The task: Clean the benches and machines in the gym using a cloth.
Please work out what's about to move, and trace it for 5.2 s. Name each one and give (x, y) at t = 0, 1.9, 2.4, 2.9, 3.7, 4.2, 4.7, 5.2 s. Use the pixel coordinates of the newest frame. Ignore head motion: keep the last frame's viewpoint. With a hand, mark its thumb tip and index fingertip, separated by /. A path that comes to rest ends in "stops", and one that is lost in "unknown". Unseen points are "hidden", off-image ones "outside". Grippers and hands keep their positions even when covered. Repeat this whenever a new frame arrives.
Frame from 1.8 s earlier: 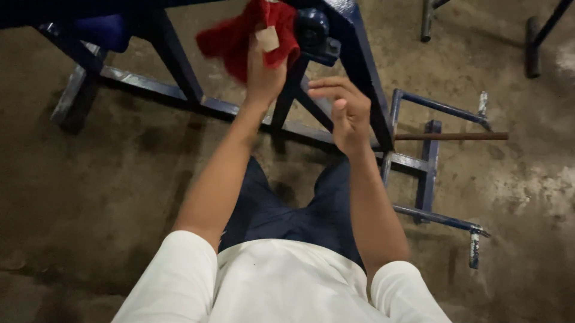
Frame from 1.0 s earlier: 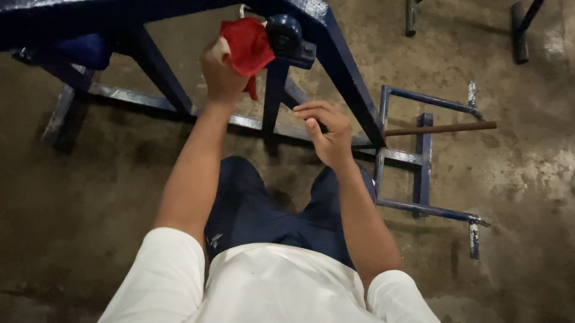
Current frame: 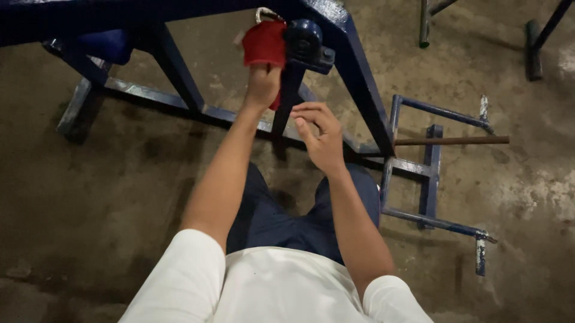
red cloth: (265, 45) hidden hidden (304, 51) (387, 128) (338, 120) (367, 90) (386, 164)
right hand: (297, 118)/(294, 114) (315, 131)/(315, 128) (313, 133)/(310, 131) (341, 135)/(339, 131) (413, 200)/(419, 183) (410, 184)/(417, 171) (373, 179)/(375, 166) (410, 191)/(415, 179)

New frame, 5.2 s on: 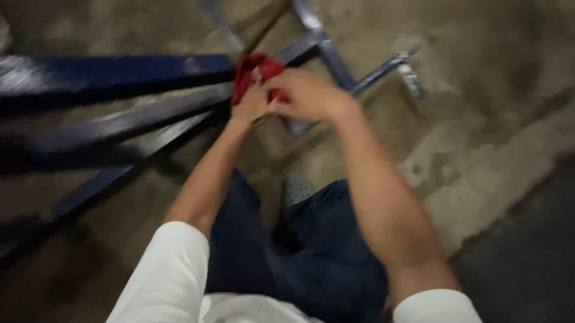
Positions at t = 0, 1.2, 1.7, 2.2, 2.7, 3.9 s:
red cloth: (255, 76) (276, 114) (282, 114) (279, 122) (329, 111) (324, 104)
left hand: (277, 98)/(272, 78) (280, 119)/(280, 116) (305, 133)/(304, 121) (319, 128)/(306, 126) (354, 113)/(344, 104) (297, 139)/(295, 118)
right hand: (272, 111)/(266, 92) (310, 128)/(303, 97) (301, 115)/(295, 81) (329, 123)/(328, 83) (383, 120)/(389, 92) (359, 142)/(371, 110)

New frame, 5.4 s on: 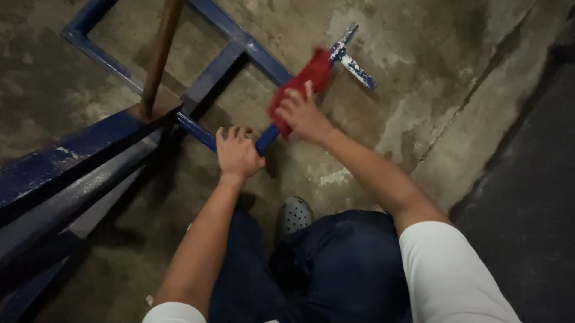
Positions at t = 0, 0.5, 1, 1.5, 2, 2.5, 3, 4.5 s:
red cloth: (301, 88) (282, 119) (242, 148) outside hidden hidden hidden hidden
left hand: (261, 155)/(251, 137) (260, 143)/(254, 130) (228, 135)/(229, 124) (245, 242)/(233, 192) unknown
right hand: (293, 122)/(284, 107) (283, 161)/(259, 140) (274, 186)/(236, 165) unknown

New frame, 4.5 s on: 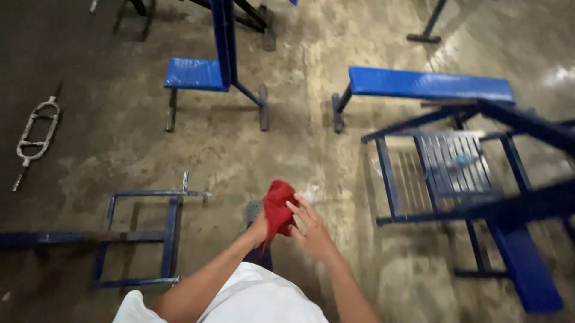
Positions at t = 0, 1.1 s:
red cloth: (279, 208) (173, 36)
left hand: (288, 212)/(292, 205) (173, 35)/(167, 30)
right hand: (292, 228)/(288, 202) (191, 36)/(174, 23)

